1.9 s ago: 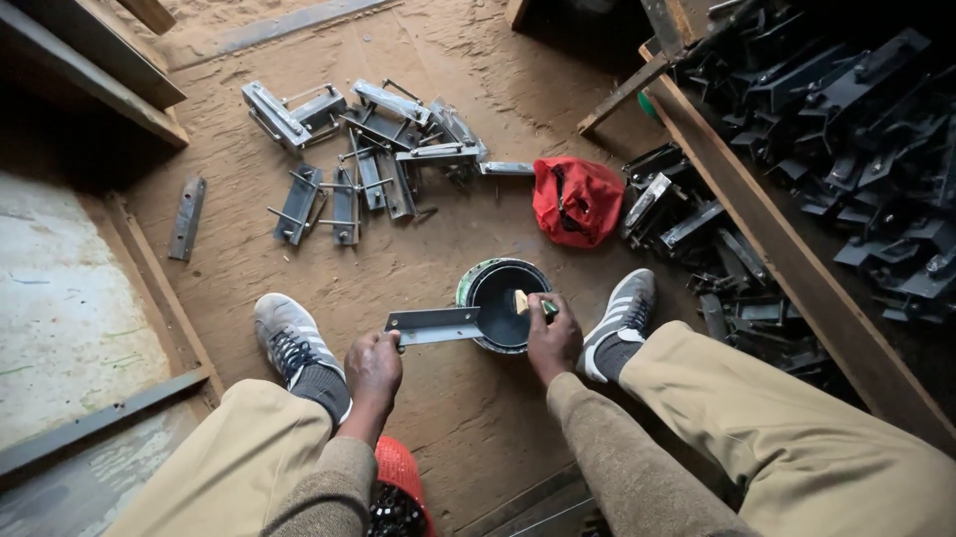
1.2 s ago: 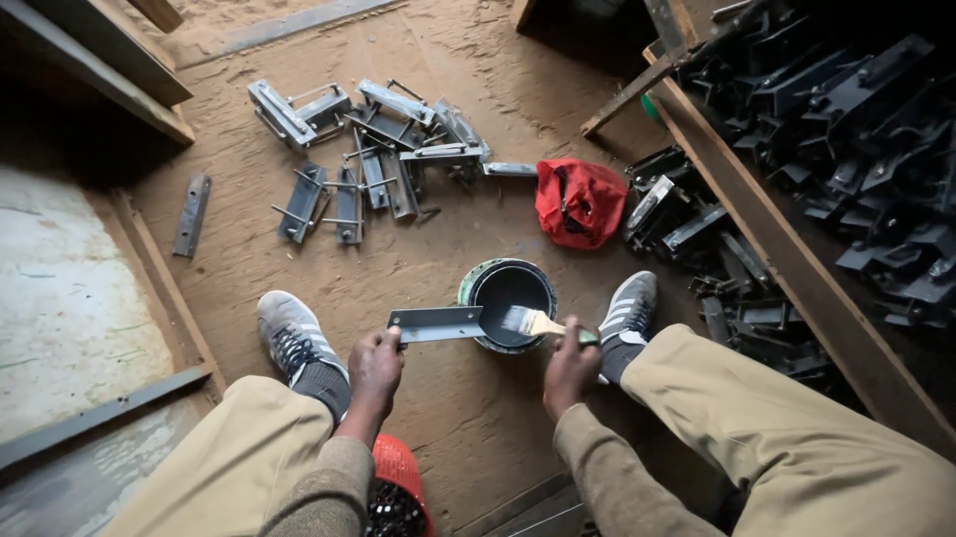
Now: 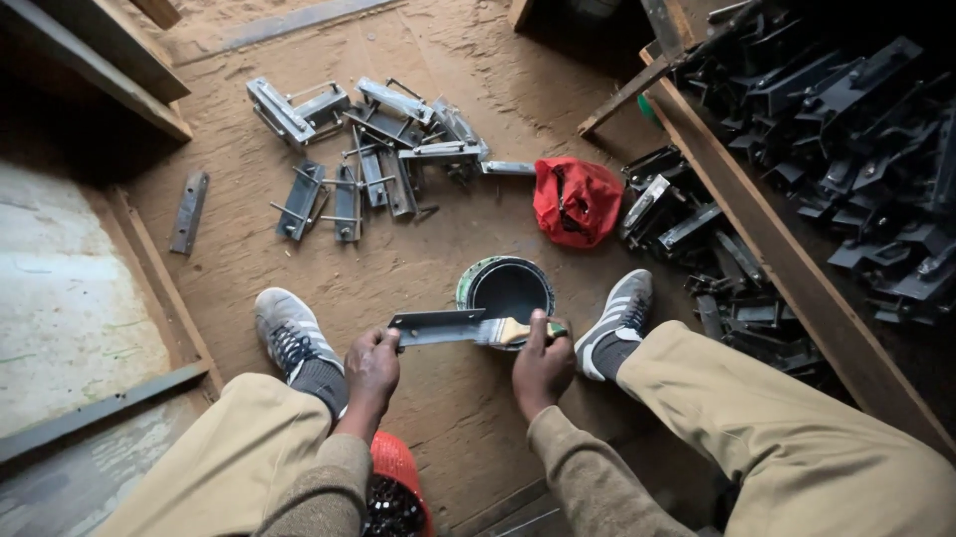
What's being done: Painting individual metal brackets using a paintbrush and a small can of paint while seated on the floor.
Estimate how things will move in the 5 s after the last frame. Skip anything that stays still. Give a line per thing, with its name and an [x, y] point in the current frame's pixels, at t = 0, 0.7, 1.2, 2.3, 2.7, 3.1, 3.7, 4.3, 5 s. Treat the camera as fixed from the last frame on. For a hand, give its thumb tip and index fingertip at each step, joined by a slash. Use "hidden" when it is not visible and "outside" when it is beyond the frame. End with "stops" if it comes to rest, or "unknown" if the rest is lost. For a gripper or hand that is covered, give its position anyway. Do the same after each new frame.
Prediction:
grey metal angle bracket: [438, 327] [434, 324] [432, 318] [427, 314] [432, 316] [411, 275] [437, 243] [457, 203] [514, 183]
paintbrush with green-tipped handle: [517, 331] [492, 327] [535, 317] [459, 311] [554, 315] [556, 294] [544, 289] stops
left hand: [394, 333]/[400, 349] [393, 330]/[397, 348] [393, 328]/[400, 345] [393, 327]/[401, 336] [389, 325]/[400, 335] [354, 286]/[372, 305] [393, 232]/[388, 262] [410, 197]/[407, 228] [466, 176]/[468, 204]
right hand: [538, 313]/[535, 325] [520, 314]/[507, 322] [562, 313]/[552, 320] [474, 312]/[473, 309] [572, 321]/[570, 320] [558, 318]/[558, 309] [544, 316]/[535, 323] [543, 309]/[544, 322] [757, 1]/outside

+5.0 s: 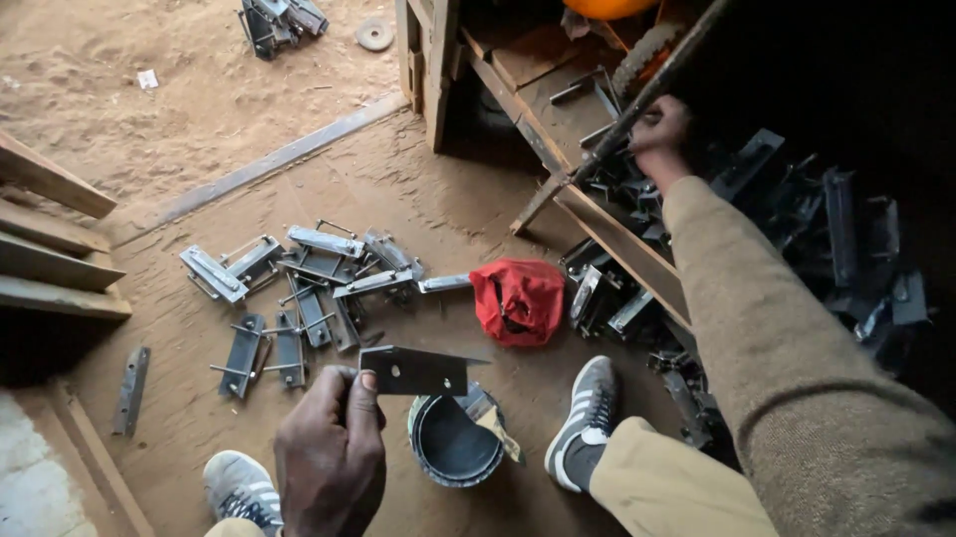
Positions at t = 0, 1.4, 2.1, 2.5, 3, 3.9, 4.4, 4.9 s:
grey metal angle bracket: [415, 371] [471, 365] [485, 380] [516, 392] [513, 390] [481, 432] [458, 391] [467, 396]
U-shaped metal clamp with two bolts: [612, 134] [629, 126] [586, 96] [562, 114] [609, 104] [455, 503] hidden hidden
left hand: [363, 380]/[373, 403] [396, 370]/[413, 393] [417, 379]/[427, 408] [432, 376]/[444, 401] [420, 375]/[430, 399] [375, 390]/[393, 412] [354, 372]/[364, 388] [359, 373]/[372, 387]
right hand: [642, 116]/[641, 112] [640, 133]/[642, 136] [622, 103]/[627, 104] [597, 124]/[608, 121] [650, 106]/[656, 111] [532, 361]/[536, 353] [507, 385]/[502, 386] [501, 401]/[495, 392]

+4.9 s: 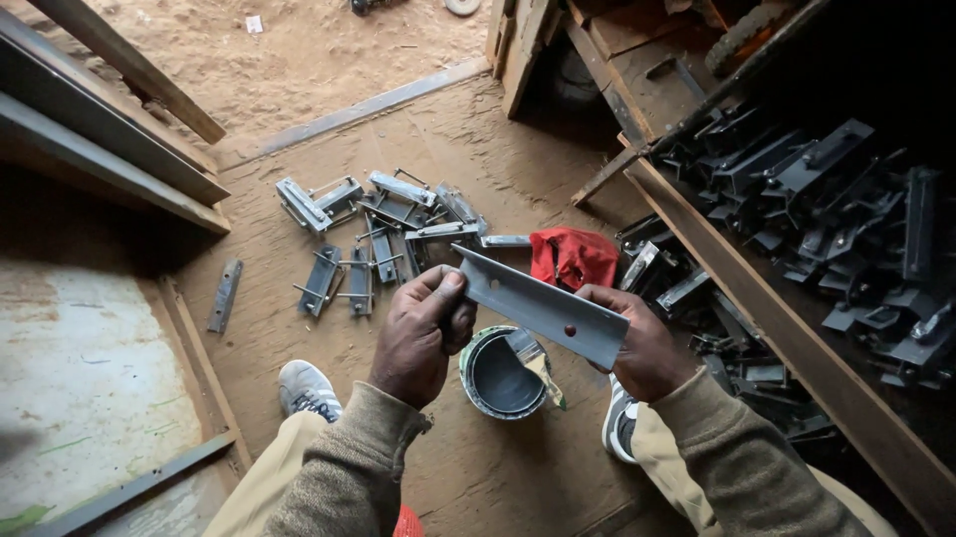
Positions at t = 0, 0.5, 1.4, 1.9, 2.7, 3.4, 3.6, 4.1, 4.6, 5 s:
right hand: [568, 320]/[562, 313] [566, 336]/[560, 323] [577, 319]/[573, 319] [574, 320]/[572, 317] [584, 319]/[575, 321] [579, 322]/[576, 322] [582, 325]/[573, 319] [587, 333]/[579, 339] [595, 316]/[586, 328] [583, 350]/[579, 343]

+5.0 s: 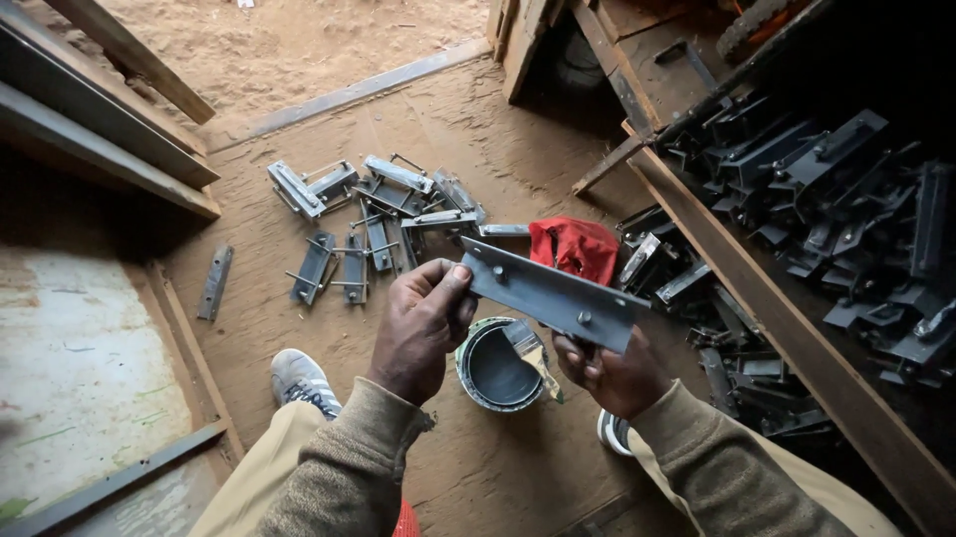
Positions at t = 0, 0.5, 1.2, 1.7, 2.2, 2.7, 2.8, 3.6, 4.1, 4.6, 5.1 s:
grey metal angle bracket: [550, 295] [530, 243] [549, 258] [512, 308] [513, 309] [530, 292] [548, 290] [539, 315] [497, 318] [454, 340] [443, 389]
paintbrush with green-tipped handle: [535, 358] [535, 358] [535, 358] [535, 358] [535, 358] [535, 358] [535, 358] [535, 358] [535, 358] [538, 367] [542, 398]
U-shaped metal clamp with two bolts: [565, 340] [540, 283] [542, 261] [521, 293] [518, 322] hidden hidden hidden [504, 300] [461, 324] [452, 375]
left hand: [461, 266]/[472, 282] [455, 267]/[462, 289] [480, 283]/[491, 303] [487, 301]/[481, 325] [495, 303]/[481, 317] [501, 297]/[488, 313] [523, 317]/[508, 327] [516, 345]/[523, 340] [487, 340]/[484, 345] [430, 361]/[439, 359] [420, 404]/[427, 405]
right hand: [581, 344]/[577, 336] [568, 304]/[550, 294] [553, 307]/[544, 300] [545, 299]/[552, 256] [530, 332]/[543, 323] [534, 308]/[548, 314] [550, 292]/[556, 299] [586, 257]/[602, 249] [564, 326]/[571, 314] [552, 396]/[561, 391] [580, 363]/[573, 364]

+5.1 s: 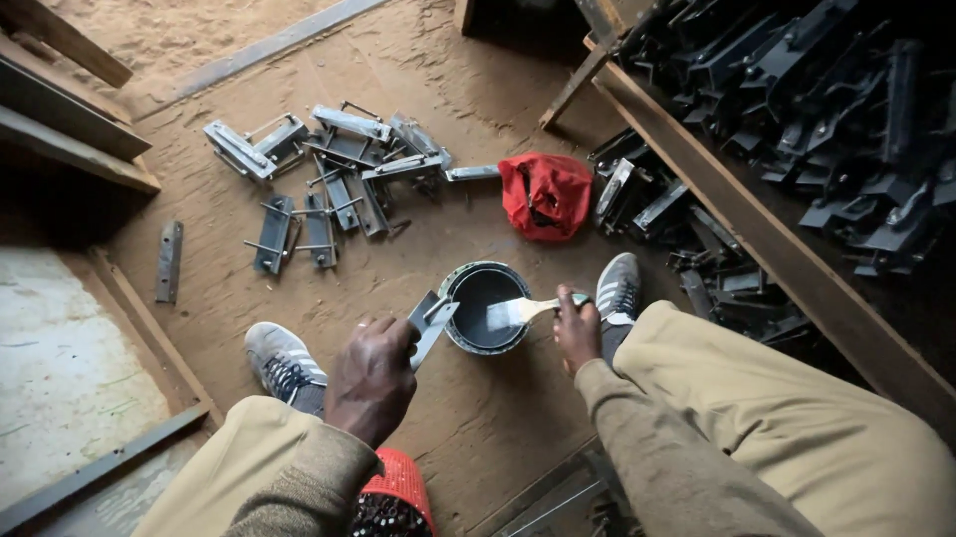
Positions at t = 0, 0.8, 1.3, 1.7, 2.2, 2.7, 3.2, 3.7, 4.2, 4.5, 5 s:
grey metal angle bracket: [427, 325] [430, 329] [433, 328] [435, 322] [431, 314] [438, 314] [427, 301] [413, 290] [435, 293] [443, 297] [409, 300]
paintbrush with green-tipped handle: [530, 309] [501, 305] [521, 281] [483, 282] [502, 260] [519, 254] [485, 293] [459, 310] [470, 235] [448, 237] [555, 243]
U-shaped metal clamp with two bolts: [435, 310] [435, 316] [440, 314] [445, 311] [444, 305] [450, 310] [439, 292] [422, 277] [446, 283] [452, 286] [402, 268]
left hand: [405, 344]/[413, 344] [412, 348]/[413, 358] [407, 345]/[414, 355] [403, 342]/[414, 346] [400, 337]/[412, 341] [403, 331]/[417, 328] [401, 334]/[414, 338] [402, 329]/[405, 334] [404, 320]/[410, 325] [403, 317]/[415, 325] [407, 309]/[401, 307]
right hand: [566, 292]/[560, 294] [511, 310]/[511, 313] [578, 275]/[560, 282] [532, 268]/[519, 274] [550, 252]/[540, 257] [570, 247]/[562, 246] [523, 266]/[525, 286] [541, 260]/[537, 279] [539, 199]/[531, 210] [509, 209]/[503, 212] [600, 224]/[585, 234]

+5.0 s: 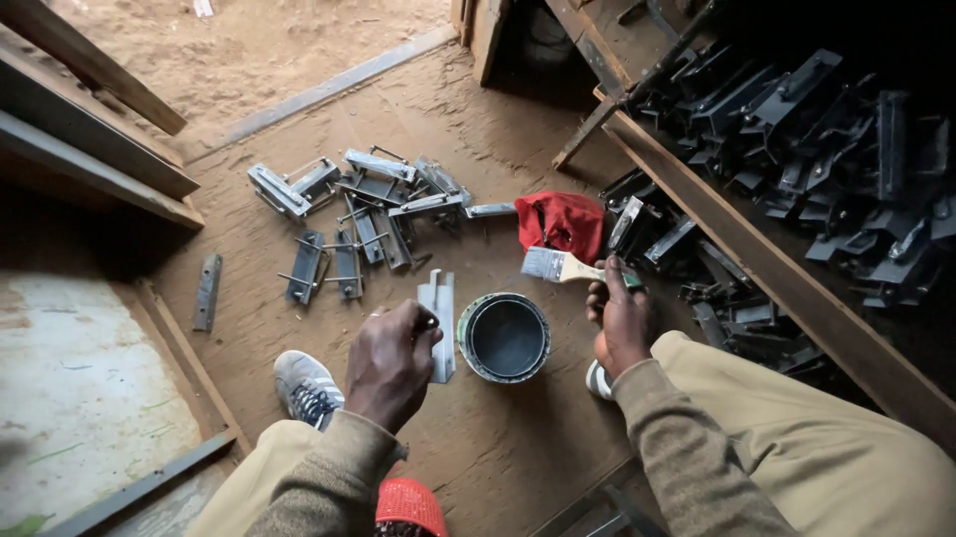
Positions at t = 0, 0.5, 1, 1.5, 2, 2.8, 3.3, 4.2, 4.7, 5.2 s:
grey metal angle bracket: [438, 325] [411, 311] [395, 278] [370, 269] [365, 261] [359, 256] [356, 254] [347, 251] [356, 261] [346, 260]
paintbrush with green-tipped handle: [575, 270] [534, 309] [465, 330] [452, 325] [444, 332] [438, 320] [430, 320] [425, 310] [460, 286] [446, 276]
U-shaped metal clamp with two bolts: [432, 295] [377, 307] [359, 285] [328, 278] [324, 272] [324, 269] [323, 267] [316, 265] [316, 263] [309, 264]
left hand: [436, 333]/[430, 331] [383, 298]/[375, 301] [341, 259]/[330, 273] [315, 252]/[303, 267] [311, 248]/[299, 260] [302, 253]/[290, 258] [296, 252]/[297, 252] [295, 252]/[293, 255] [297, 234]/[275, 250] [297, 235]/[287, 247]
right hand: [612, 258]/[598, 267] [574, 293]/[558, 302] [514, 322]/[491, 329] [500, 317]/[478, 326] [482, 329]/[465, 335] [454, 328]/[441, 330] [452, 328]/[441, 333] [439, 333]/[433, 326] [507, 293]/[486, 288] [496, 278]/[476, 274]

